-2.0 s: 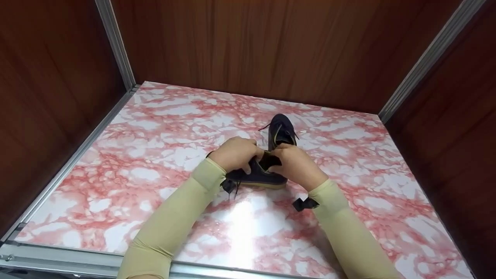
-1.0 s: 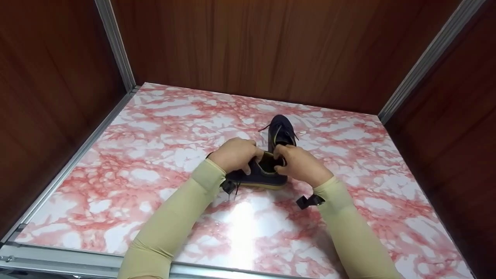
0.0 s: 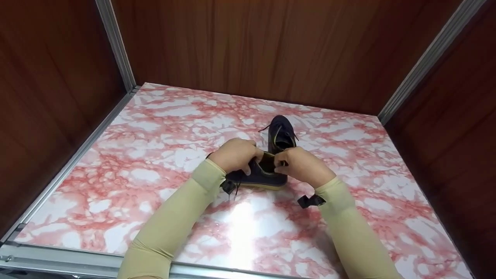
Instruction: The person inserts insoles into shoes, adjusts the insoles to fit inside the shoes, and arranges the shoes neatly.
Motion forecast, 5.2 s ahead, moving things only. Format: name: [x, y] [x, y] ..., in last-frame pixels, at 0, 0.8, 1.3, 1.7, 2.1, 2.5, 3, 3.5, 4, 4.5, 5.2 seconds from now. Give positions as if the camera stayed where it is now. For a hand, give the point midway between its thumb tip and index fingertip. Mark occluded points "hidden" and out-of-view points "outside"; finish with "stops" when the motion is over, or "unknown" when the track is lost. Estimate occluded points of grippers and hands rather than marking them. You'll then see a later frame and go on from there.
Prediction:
right hand: [280, 169] [283, 174] [283, 171] [284, 172] [282, 170] [284, 174] [282, 173] [280, 179] [281, 179] [278, 174] [273, 177]

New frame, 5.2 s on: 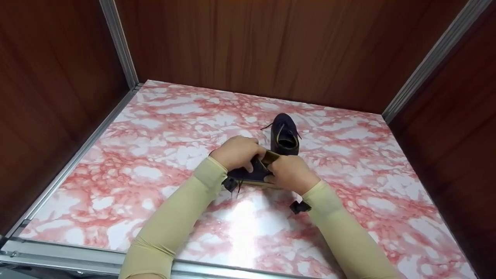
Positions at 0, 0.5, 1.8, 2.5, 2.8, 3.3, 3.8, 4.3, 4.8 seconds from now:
left hand: [259, 164] [259, 164] [259, 162] [265, 159] [269, 162] [265, 156] [255, 149] [263, 152] [263, 158]
right hand: [275, 176] [274, 179] [272, 178] [258, 182] [254, 176] [270, 157] [276, 162] [265, 151] [274, 152]

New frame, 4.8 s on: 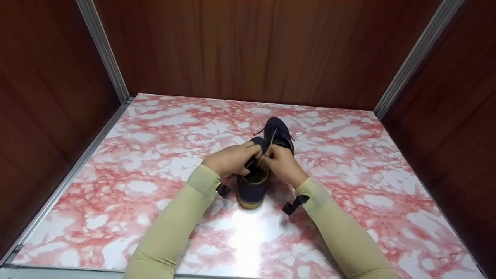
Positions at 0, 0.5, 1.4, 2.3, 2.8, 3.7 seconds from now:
navy sneaker with yellow trim: [253, 172] [253, 172] [255, 172] [256, 169] [256, 166] [247, 149]
left hand: [257, 164] [260, 152] [259, 162] [256, 152] [259, 152] [251, 162]
right hand: [267, 157] [266, 162] [263, 156] [270, 154] [267, 152] [285, 156]

